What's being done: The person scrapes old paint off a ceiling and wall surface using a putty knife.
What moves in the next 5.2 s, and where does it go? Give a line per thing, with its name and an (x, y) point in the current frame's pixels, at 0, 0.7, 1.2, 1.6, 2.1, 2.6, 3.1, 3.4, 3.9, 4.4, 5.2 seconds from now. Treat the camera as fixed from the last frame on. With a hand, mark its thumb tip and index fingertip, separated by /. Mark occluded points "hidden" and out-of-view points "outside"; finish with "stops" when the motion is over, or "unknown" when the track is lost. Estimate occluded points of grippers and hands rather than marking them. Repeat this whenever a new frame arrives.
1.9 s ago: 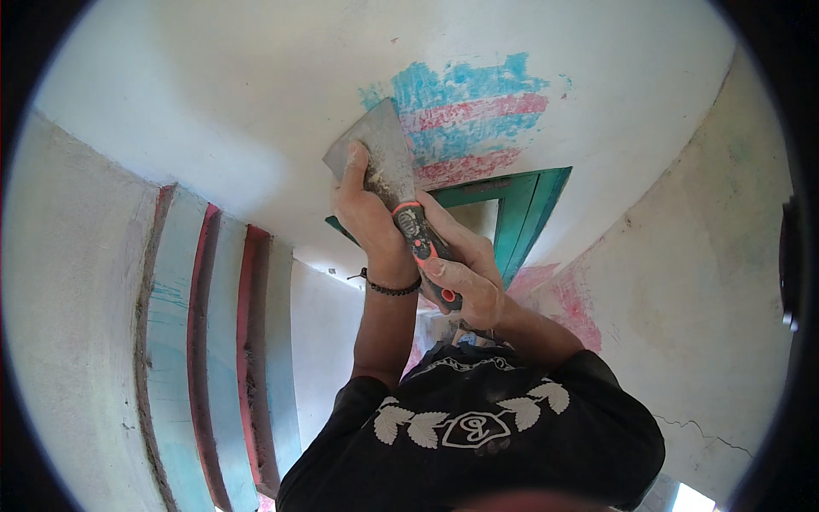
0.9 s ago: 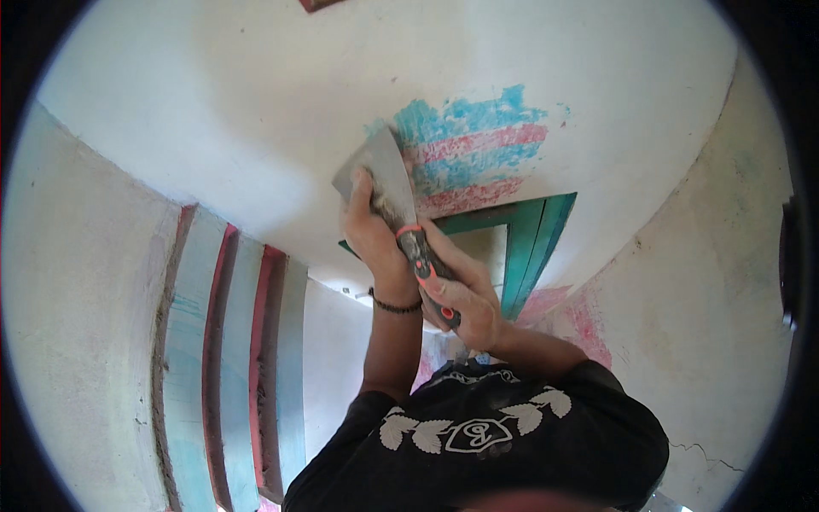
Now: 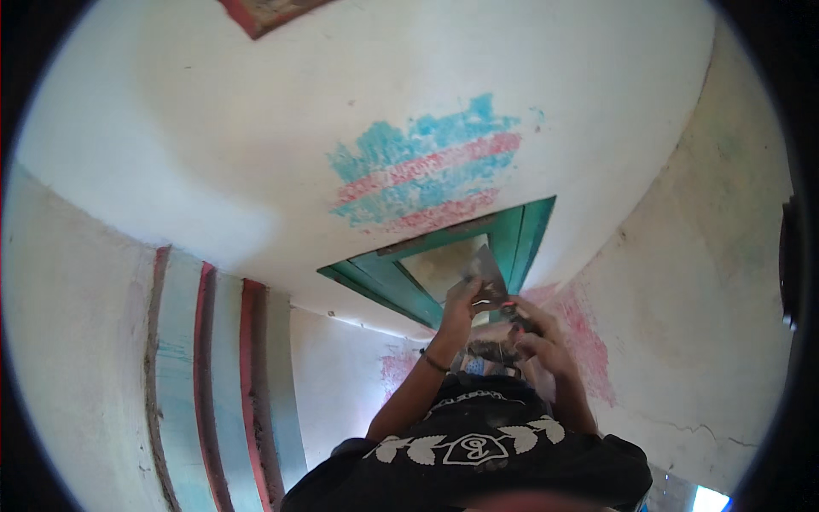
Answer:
putty knife with black and orange handle: (499, 292) (586, 287) (513, 262) (527, 260) (467, 244) (457, 257) (457, 265) (454, 265) (445, 267) (426, 273) (412, 275)
left hand: (470, 273)/(483, 269) (501, 286)/(503, 289) (462, 297)/(469, 281) (464, 301)/(463, 293) (453, 264)/(457, 252) (424, 244)/(444, 239) (425, 248)/(442, 244) (423, 247)/(441, 246) (414, 248)/(434, 246) (394, 246)/(414, 237) (379, 243)/(400, 235)
right hand: (520, 337)/(509, 299) (589, 315)/(595, 291) (527, 296)/(540, 276) (557, 279)/(559, 264) (506, 268)/(498, 253) (484, 286)/(484, 264) (478, 297)/(470, 267) (477, 298)/(468, 270) (468, 300)/(464, 270) (437, 308)/(442, 273) (429, 310)/(429, 270)

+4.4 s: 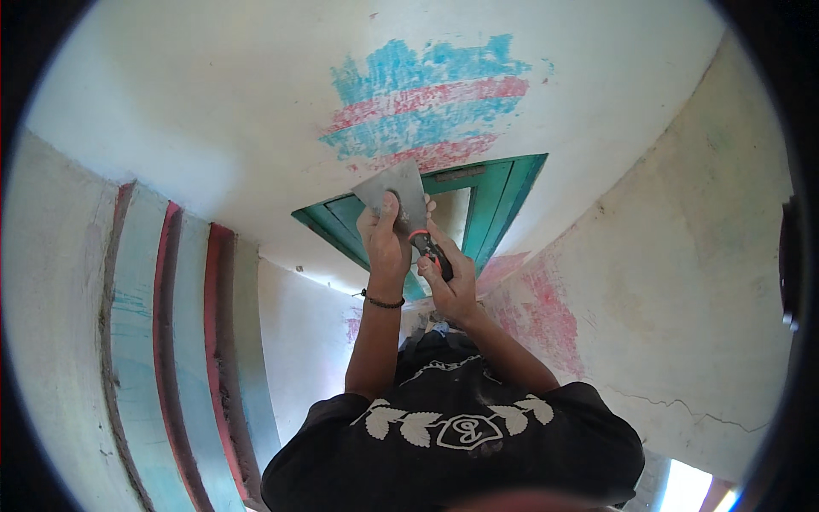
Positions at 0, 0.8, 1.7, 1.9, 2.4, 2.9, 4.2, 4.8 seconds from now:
putty knife with black and orange handle: (413, 223) (400, 223) (413, 194) (435, 216) (466, 203) (486, 187) (530, 148) (534, 250)
left hand: (383, 191)/(403, 184) (368, 186)/(389, 182) (380, 149)/(398, 145) (411, 169)/(425, 170) (450, 156)/(454, 159) (472, 134)/(478, 140) (516, 93)/(523, 103) (500, 226)/(504, 218)
right hand: (422, 262)/(429, 225) (416, 262)/(417, 221) (431, 241)/(424, 195) (445, 254)/(442, 213) (466, 254)/(491, 211) (474, 254)/(502, 194) (531, 224)/(547, 155) (525, 283)/(538, 253)

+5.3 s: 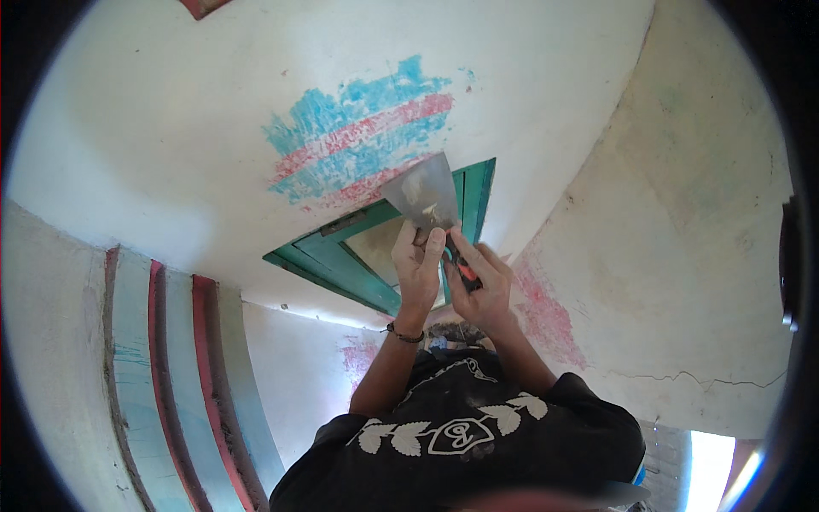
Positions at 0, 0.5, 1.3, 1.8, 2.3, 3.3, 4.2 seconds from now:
putty knife with black and orange handle: (444, 224) (437, 205) (439, 205) (437, 214) (447, 188) (436, 213) (431, 214)
left hand: (434, 229)/(437, 214) (419, 176)/(433, 168) (425, 168)/(436, 167) (421, 177)/(434, 176) (435, 150)/(445, 147) (423, 175)/(433, 176) (414, 170)/(425, 170)
right hand: (451, 265)/(455, 229) (450, 256)/(461, 203) (456, 254)/(452, 208) (459, 261)/(451, 216) (468, 231)/(459, 190) (456, 258)/(443, 220) (453, 252)/(447, 205)

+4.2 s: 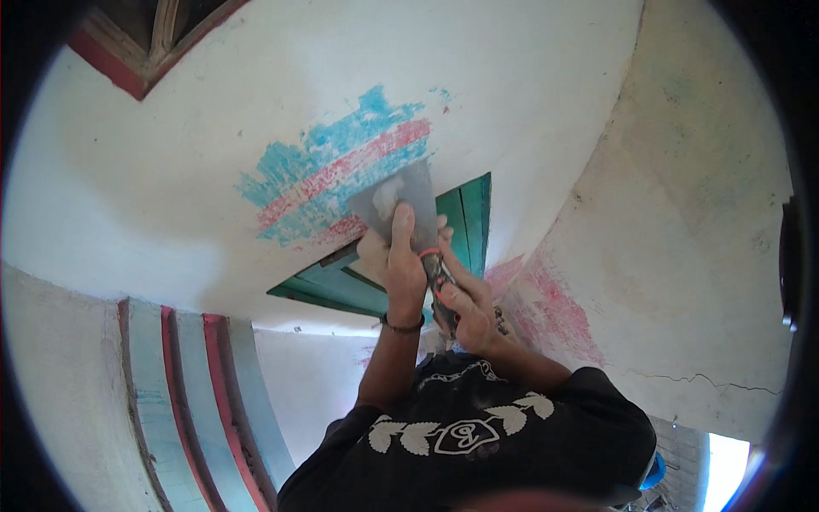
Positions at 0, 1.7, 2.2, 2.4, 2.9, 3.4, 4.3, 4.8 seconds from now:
putty knife with black and orange handle: (426, 243) (443, 216) (444, 230) (442, 237) (448, 218) (445, 206) (450, 201) (449, 197)
left hand: (402, 202)/(416, 197) (418, 179)/(435, 181) (424, 189)/(441, 193) (416, 198)/(434, 203) (422, 177)/(439, 182) (421, 166)/(438, 174) (423, 155)/(442, 156) (423, 151)/(441, 151)
right hand: (451, 281)/(445, 229) (470, 265)/(455, 217) (470, 273)/(457, 228) (468, 275)/(457, 227) (473, 259)/(457, 217) (471, 252)/(453, 207) (474, 244)/(456, 201) (477, 239)/(455, 199)

